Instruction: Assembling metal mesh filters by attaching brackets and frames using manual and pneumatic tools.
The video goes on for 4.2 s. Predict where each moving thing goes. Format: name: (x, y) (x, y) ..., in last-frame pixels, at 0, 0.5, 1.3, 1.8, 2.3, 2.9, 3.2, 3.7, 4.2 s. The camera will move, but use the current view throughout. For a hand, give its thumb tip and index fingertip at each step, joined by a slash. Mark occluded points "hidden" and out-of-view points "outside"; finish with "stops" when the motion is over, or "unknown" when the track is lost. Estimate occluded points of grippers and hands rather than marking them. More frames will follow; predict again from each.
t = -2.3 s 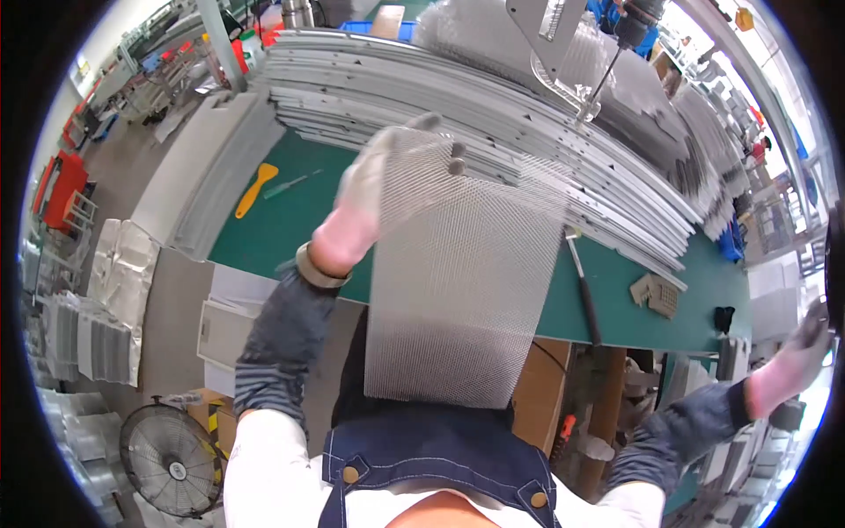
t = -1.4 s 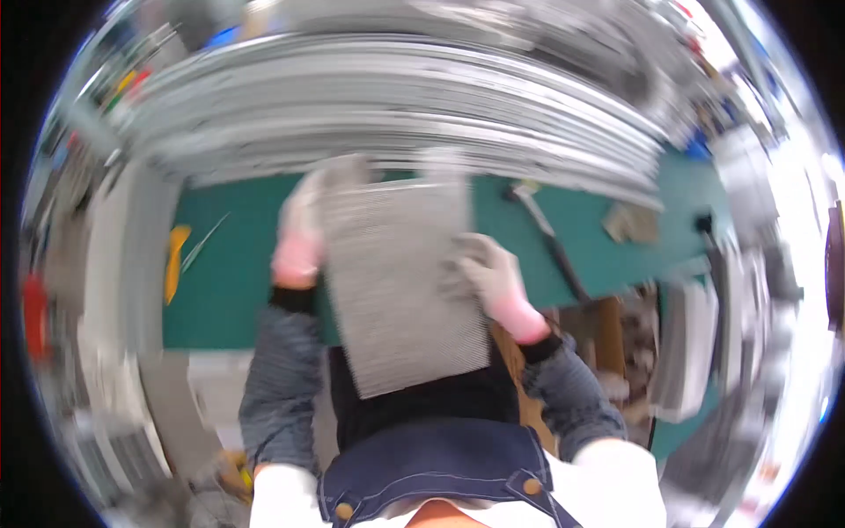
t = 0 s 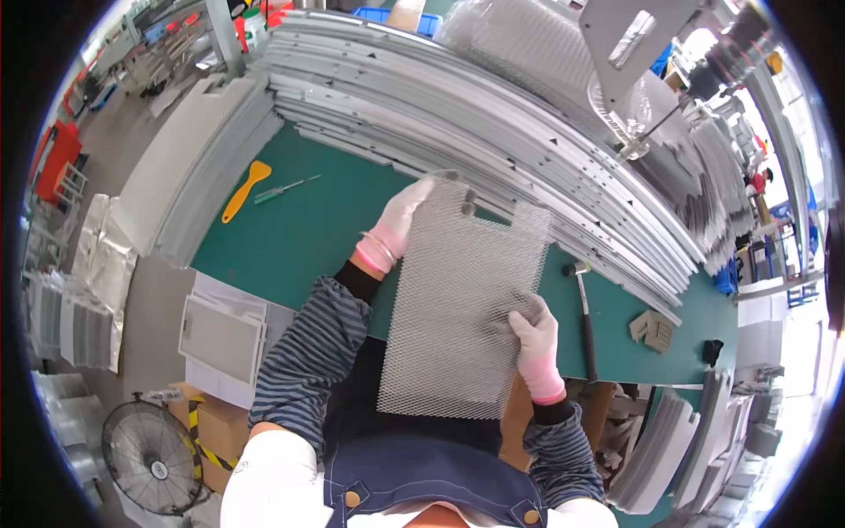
notched metal mesh sheet: (457, 310) (420, 256) (470, 373) (465, 364) (451, 370) (456, 369) (450, 366) (456, 356) (456, 356)
tan plastic latch bracket: (640, 325) (640, 325) (640, 325) (645, 322) (622, 307) (510, 251) (496, 259) (502, 264) (501, 274)
left hand: (427, 174)/(456, 176) (359, 127)/(402, 130) (432, 251)/(439, 201) (494, 296)/(495, 291) (489, 308)/(491, 293) (482, 311)/(523, 286) (476, 311)/(516, 286) (467, 278)/(458, 268) (458, 270)/(463, 266)
right hand: (513, 311)/(513, 291) (468, 311)/(486, 284) (547, 335)/(542, 311) (640, 330)/(644, 325) (630, 306)/(632, 297) (515, 258)/(508, 238) (508, 264)/(497, 247) (511, 270)/(500, 258) (502, 275)/(491, 264)

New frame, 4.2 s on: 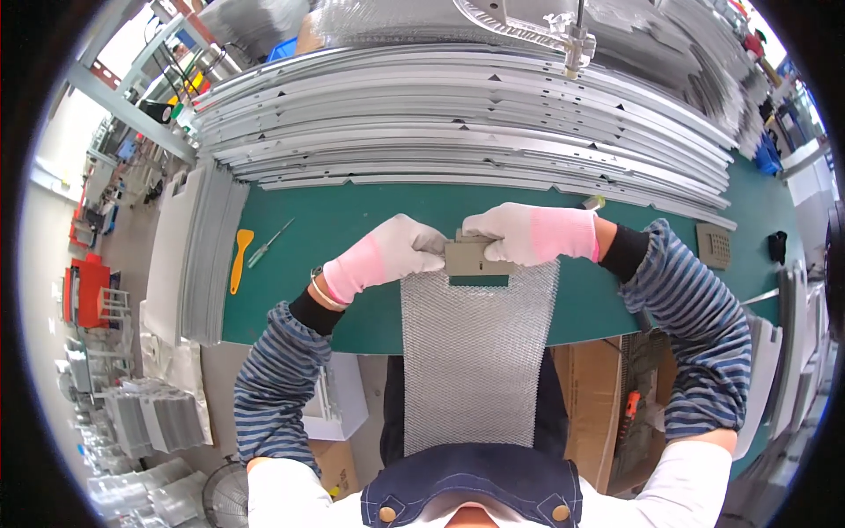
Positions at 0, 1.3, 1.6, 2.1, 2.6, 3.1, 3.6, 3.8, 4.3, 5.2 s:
tan plastic latch bracket: (478, 259) (473, 276) (483, 260) (479, 262) (478, 261) (474, 263) (476, 261) (480, 260) (462, 276) (466, 261)
left hand: (438, 267)/(447, 259) (445, 265)/(452, 257) (319, 202)/(305, 175) (451, 304)/(467, 288) (466, 312)/(486, 291) (439, 310)/(468, 287) (433, 304)/(458, 283) (412, 300)/(433, 284) (486, 290)/(483, 270) (444, 295)/(428, 236)
right hand: (488, 255)/(474, 247) (482, 308)/(482, 283) (500, 310)/(488, 238) (492, 311)/(486, 237) (492, 309)/(486, 237) (485, 312)/(483, 239) (489, 305)/(486, 236) (494, 297)/(490, 233) (505, 272)/(502, 252) (482, 298)/(481, 239)

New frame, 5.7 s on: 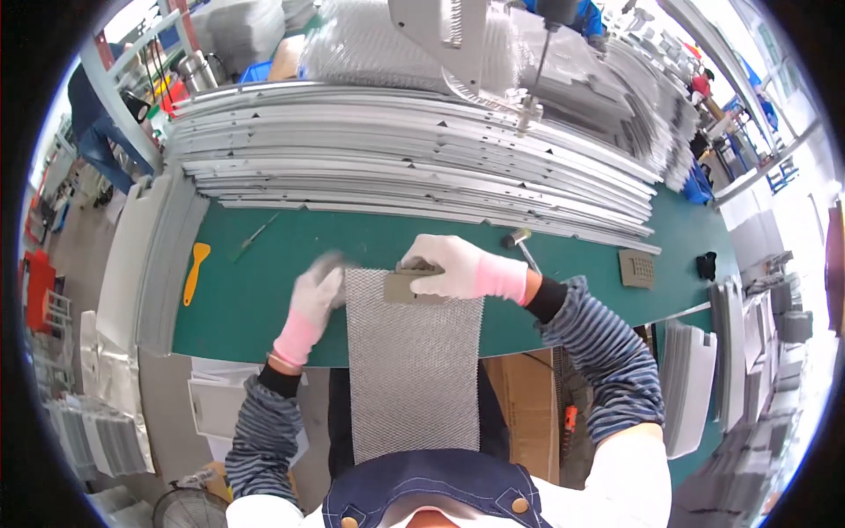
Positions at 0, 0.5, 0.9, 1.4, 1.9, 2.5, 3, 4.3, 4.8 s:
notched metal mesh sheet: (415, 363) (403, 362) (421, 370) (408, 393) (411, 405) (420, 423) (423, 421) (440, 428) (430, 418)
tan plastic latch bracket: (413, 288) (420, 291) (441, 302) (443, 332) (426, 352) (427, 377) (425, 394) (456, 405) (438, 381)
aluminum frame strip: hidden hidden (385, 253) (382, 302) (406, 321) (422, 347) (428, 355) (448, 374) (433, 347)
left hand: (345, 273)/(339, 254) (338, 278)/(346, 258) (364, 303)/(376, 270) (351, 330)/(361, 291) (328, 351)/(327, 304) (302, 370)/(297, 329) (293, 348)/(307, 319) (314, 381)/(314, 334) (299, 346)/(309, 310)
right hand: (416, 281)/(413, 267) (531, 182)/(525, 177) (535, 262)/(515, 243) (471, 315)/(450, 299) (517, 335)/(501, 318) (541, 371)/(519, 347) (533, 395)/(528, 374) (538, 406)/(533, 379) (545, 379)/(531, 345)

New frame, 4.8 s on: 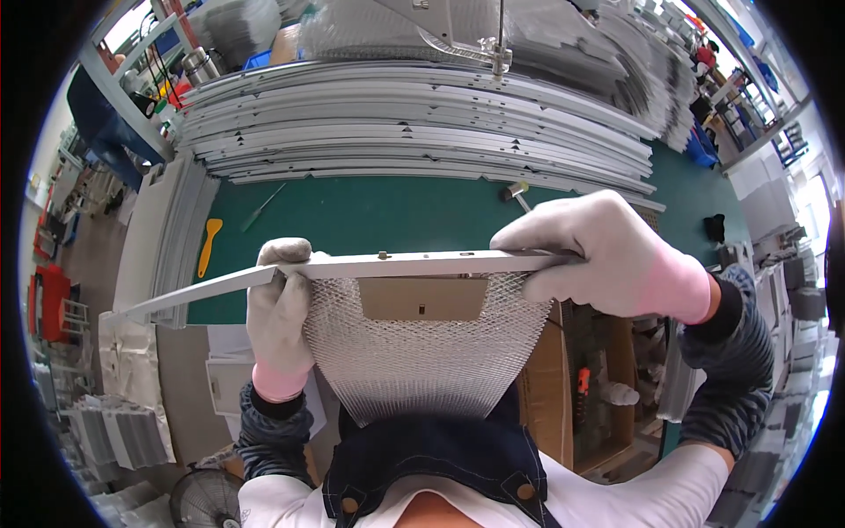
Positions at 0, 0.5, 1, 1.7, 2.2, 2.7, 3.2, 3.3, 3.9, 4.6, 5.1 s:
notched metal mesh sheet: (422, 348) (431, 346) (427, 343) (433, 340) (418, 339) (443, 320) (432, 290) (404, 276) (144, 173) (398, 342) (408, 374)
tan plastic latch bracket: (422, 298) (431, 292) (420, 287) (426, 285) (460, 263) (492, 240) (454, 205) (418, 175) hidden (299, 336) (306, 373)
aluminum frame strip: (416, 264) (428, 258) (418, 255) (422, 255) (395, 221) (420, 184) (405, 175) (378, 149) hidden (376, 276) (462, 311)
left hand: (294, 274)/(305, 246) (308, 263)/(315, 231) (288, 258)/(303, 232) (288, 250)/(312, 227) (368, 264)/(357, 247) (411, 253)/(395, 256) (365, 331)/(369, 323) (341, 311)/(346, 314) (110, 255)/(133, 230) (345, 400)/(350, 378) (448, 328)/(438, 318)
right hand: (529, 292)/(512, 261) (530, 295)/(519, 273) (512, 286)/(526, 283) (526, 300)/(496, 262) (464, 261)/(443, 216) (484, 224)/(479, 185) (491, 201)/(483, 194) (502, 159)/(495, 157) (140, 73)/(178, 65) (480, 309)/(480, 305) (478, 333)/(465, 321)

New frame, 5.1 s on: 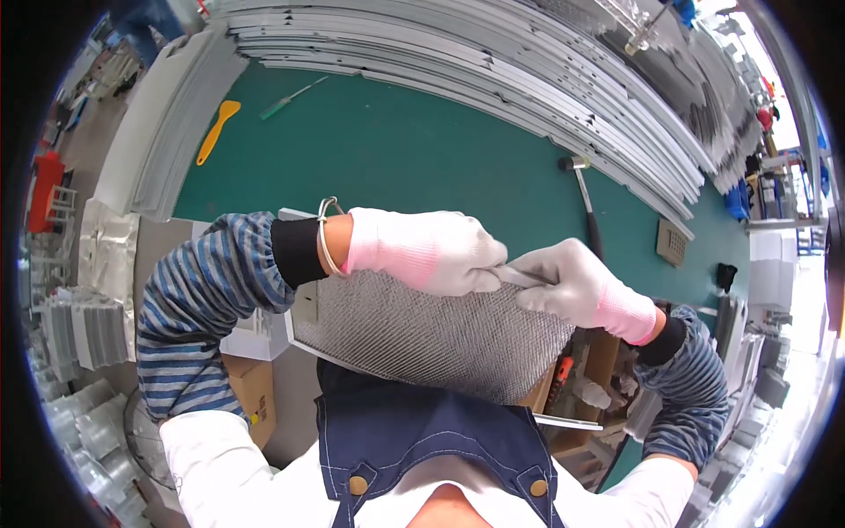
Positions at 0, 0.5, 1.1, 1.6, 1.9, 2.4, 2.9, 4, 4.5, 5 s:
notched metal mesh sheet: (429, 327) (438, 326) (456, 339) (464, 274) (440, 91) (485, 332) (488, 341) (590, 100) (461, 253) (461, 296)
tan plastic latch bracket: (308, 302) (315, 310) (338, 309) (386, 210) (469, 265) (599, 357) hidden hidden hidden hidden
aluminum frame strip: (508, 273) (499, 269) (499, 288) (499, 212) (642, 116) (495, 263) (450, 268) (432, 71) (344, 269) (571, 197)
left hand: (489, 287)/(477, 271) (476, 287)/(433, 269) (467, 325)/(442, 281) (348, 290)/(340, 283) (323, 100)/(322, 98) (461, 289)/(438, 264) (415, 280)/(423, 264) (367, 44)/outside (406, 133)/(384, 109) (508, 230)/(576, 189)
right hand: (521, 302)/(506, 284) (529, 292)/(528, 281) (538, 331)/(523, 297) (573, 302)/(577, 301) (561, 209)/(566, 195) (514, 293)/(528, 265) (469, 290)/(483, 268) (645, 208)/(643, 180) (606, 158)/(585, 157) (679, 241)/(605, 124)

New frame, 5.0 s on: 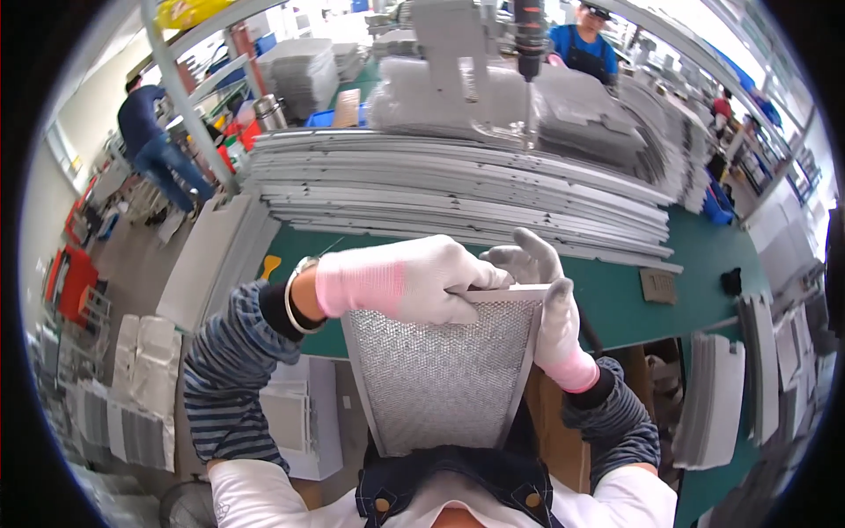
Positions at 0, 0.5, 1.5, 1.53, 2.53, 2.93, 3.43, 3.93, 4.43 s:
notched metal mesh sheet: (442, 370) (455, 373) (438, 367) (441, 367) (456, 251) (395, 248) (374, 240) (387, 235) (389, 237)
tan plastic latch bracket: hidden hidden hidden hidden (358, 271) (342, 225) (326, 217) (336, 203) (338, 206)
aluminum frame strip: (495, 294) (502, 300) (491, 300) (495, 301) (451, 218) (387, 217) (377, 222) (390, 217) (392, 216)
mallet with black grip: (589, 334) (589, 334) (589, 334) (589, 334) (589, 334) (589, 334) (554, 276) (544, 249) (572, 294)
left hand: (462, 325)/(503, 288) (482, 323)/(478, 311) (476, 316)/(471, 306) (478, 317)/(473, 307) (353, 275)/(356, 272) (506, 302)/(491, 265) (493, 277)/(466, 259) (492, 267)/(470, 254) (490, 281)/(475, 243)
right hand: (562, 290)/(515, 237) (518, 334)/(553, 282) (520, 306)/(523, 284) (520, 308)/(524, 285) (613, 228)/(597, 223) (510, 295)/(514, 292) (554, 281)/(554, 267) (544, 232)/(525, 207) (572, 280)/(559, 278)

